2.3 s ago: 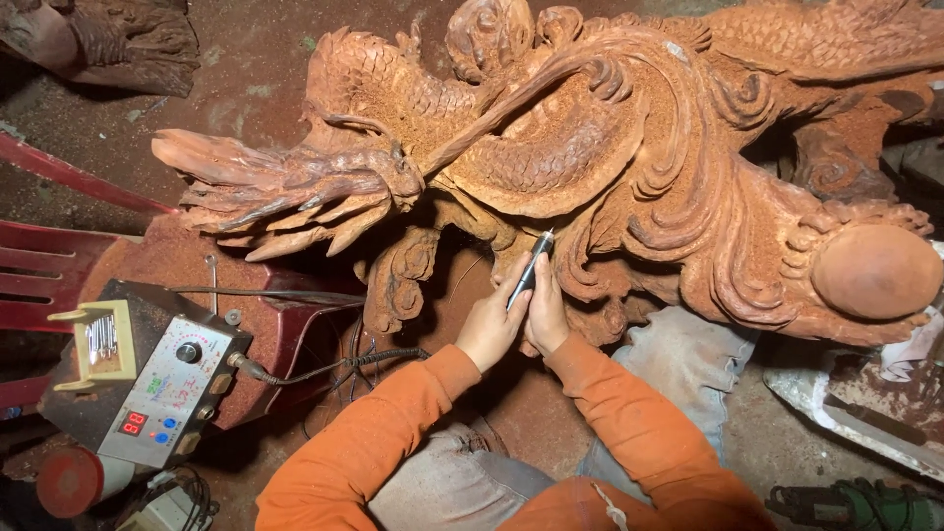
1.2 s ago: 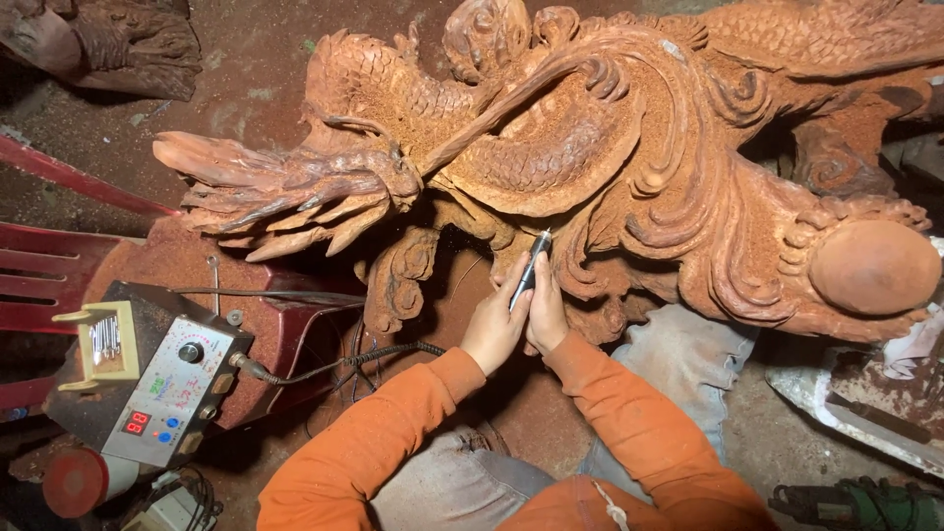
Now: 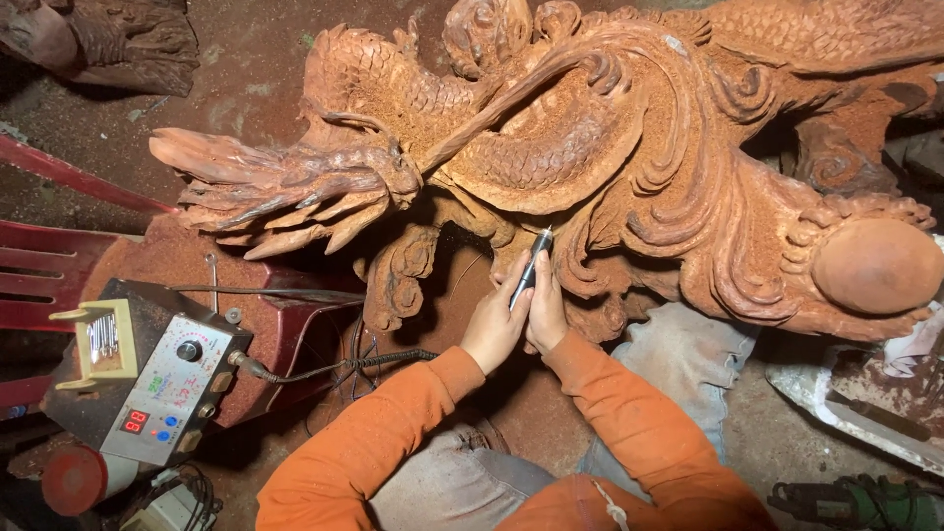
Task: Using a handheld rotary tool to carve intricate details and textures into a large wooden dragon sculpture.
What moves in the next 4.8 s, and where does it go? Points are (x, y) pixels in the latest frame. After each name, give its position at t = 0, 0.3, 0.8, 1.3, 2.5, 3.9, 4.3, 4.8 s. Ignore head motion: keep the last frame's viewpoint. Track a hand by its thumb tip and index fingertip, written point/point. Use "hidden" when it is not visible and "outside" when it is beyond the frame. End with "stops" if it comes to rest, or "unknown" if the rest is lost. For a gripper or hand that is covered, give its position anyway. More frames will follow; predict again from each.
left hand: (524, 299)/(523, 257) (530, 300)/(529, 257) (533, 296)/(531, 253) (528, 298)/(525, 257) (518, 304)/(511, 261) (523, 278)/(522, 235) (521, 278)/(516, 236) (524, 281)/(529, 239)
right hand: (538, 246)/(517, 263) (538, 249)/(516, 266) (534, 250)/(516, 265) (534, 253)/(518, 265) (519, 264)/(503, 269) (534, 236)/(514, 242) (529, 236)/(511, 243) (541, 240)/(522, 237)

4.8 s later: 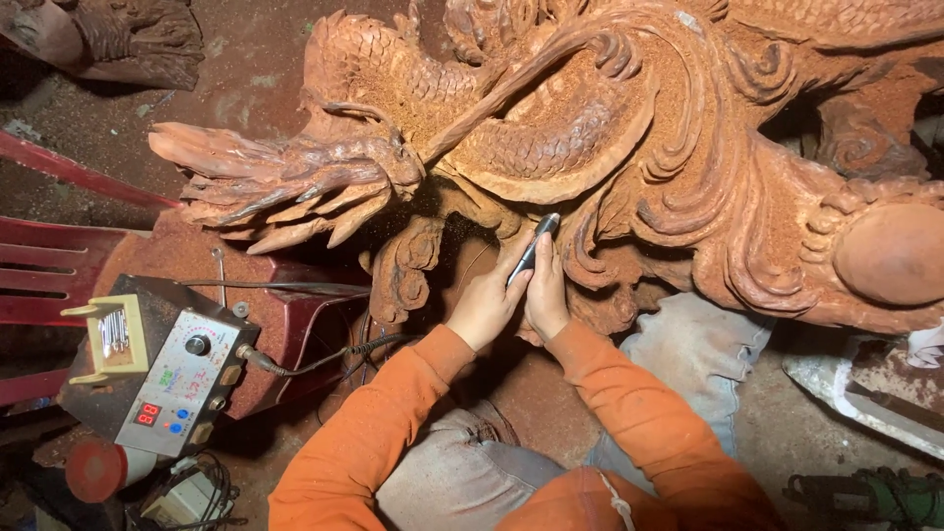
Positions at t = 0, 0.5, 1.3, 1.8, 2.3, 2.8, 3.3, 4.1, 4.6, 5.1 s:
left hand: (529, 274)/(533, 231) (530, 275)/(531, 233) (532, 287)/(531, 244) (535, 286)/(534, 246) (534, 295)/(530, 252) (522, 275)/(514, 232) (525, 268)/(525, 226) (527, 264)/(527, 219) (525, 265)/(524, 221) (528, 273)/(530, 233)
right hand: (546, 233)/(527, 229) (546, 232)/(525, 239) (543, 245)/(525, 255) (542, 249)/(526, 261) (540, 251)/(525, 267) (526, 230)/(511, 252) (537, 223)/(519, 242) (543, 222)/(524, 225) (538, 222)/(520, 227) (540, 230)/(522, 242)

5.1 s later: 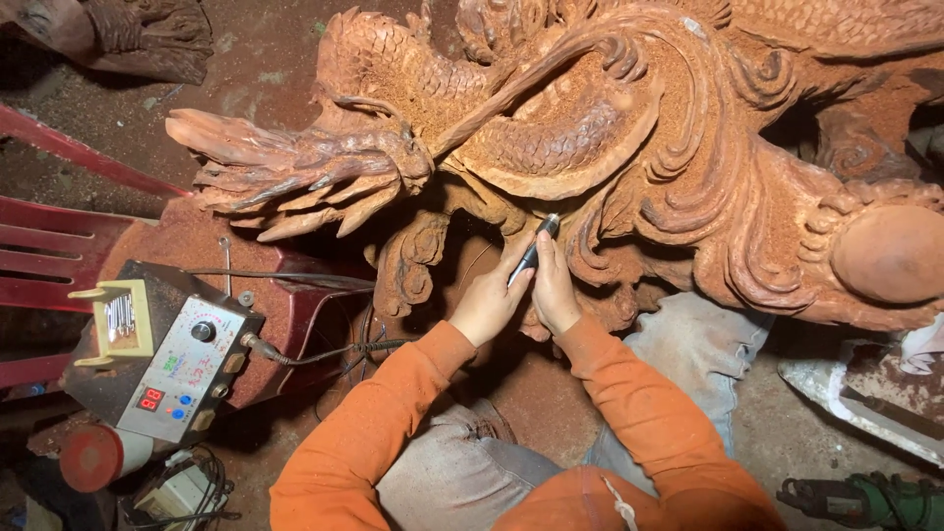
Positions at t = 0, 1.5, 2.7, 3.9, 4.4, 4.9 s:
black handheld rotary carving tool: (528, 255) (525, 269) (274, 350) (461, 333) (493, 284) (505, 270)
left hand: (532, 271)/(534, 231) (528, 287)/(522, 247) (291, 380)/(278, 352) (461, 353)/(475, 349) (504, 292)/(504, 299) (517, 281)/(507, 273)
right hand: (544, 230)/(526, 241) (532, 238)/(523, 267) (506, 341)/(496, 331) (516, 380)/(514, 378) (506, 254)/(486, 268) (516, 238)/(500, 260)

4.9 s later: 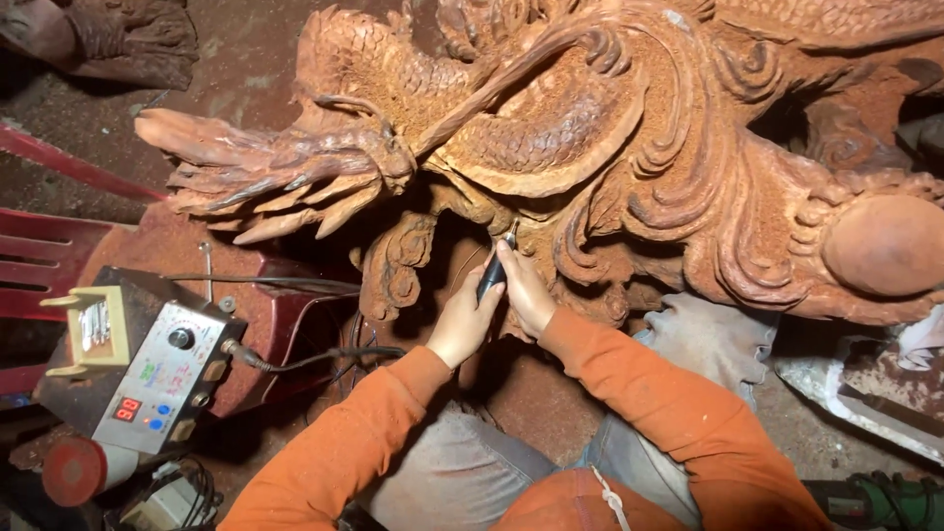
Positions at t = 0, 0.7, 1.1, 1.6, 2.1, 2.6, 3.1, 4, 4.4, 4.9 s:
black handheld rotary carving tool: (493, 271) (488, 270) (484, 269) (473, 276) (473, 272) (471, 266) (465, 271) (467, 276) (467, 265) (474, 258)
left hand: (504, 282)/(495, 275) (494, 278)/(489, 276) (486, 276)/(479, 286) (477, 283)/(469, 291) (476, 277)/(468, 286) (480, 277)/(468, 281) (479, 278)/(462, 285) (481, 287)/(465, 290) (477, 282)/(468, 287) (482, 271)/(477, 272)
right hand: (504, 240)/(489, 262) (497, 240)/(487, 265) (492, 236)/(479, 259) (479, 247)/(472, 267) (481, 244)/(469, 263) (484, 238)/(466, 254) (477, 240)/(463, 255) (475, 246)/(463, 266) (458, 238)/(456, 265) (470, 226)/(467, 257)

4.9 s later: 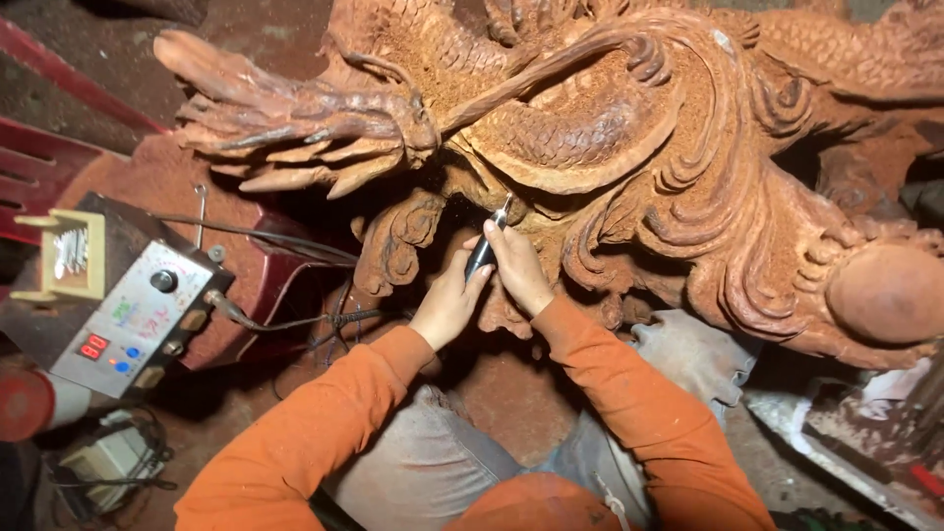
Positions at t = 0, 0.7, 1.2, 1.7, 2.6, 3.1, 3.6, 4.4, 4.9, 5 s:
black handheld rotary carving tool: (482, 249) (507, 256) (516, 260) (511, 259) (494, 285) (479, 316) (606, 258) (606, 246) stops
left hand: (490, 264)/(482, 264) (510, 273)/(502, 261) (515, 273)/(505, 266) (513, 274)/(506, 255) (497, 304)/(488, 293) (481, 340)/(471, 323) (618, 278)/(622, 225) (614, 269)/(602, 222) (629, 261)/(614, 213) (631, 261)/(615, 211)
right hand: (484, 216)/(474, 247) (523, 228)/(511, 254) (544, 231)/(525, 250) (535, 230)/(518, 252) (510, 259)/(502, 280) (492, 291)/(480, 307) (639, 213)/(602, 232) (623, 207)/(594, 225) stops

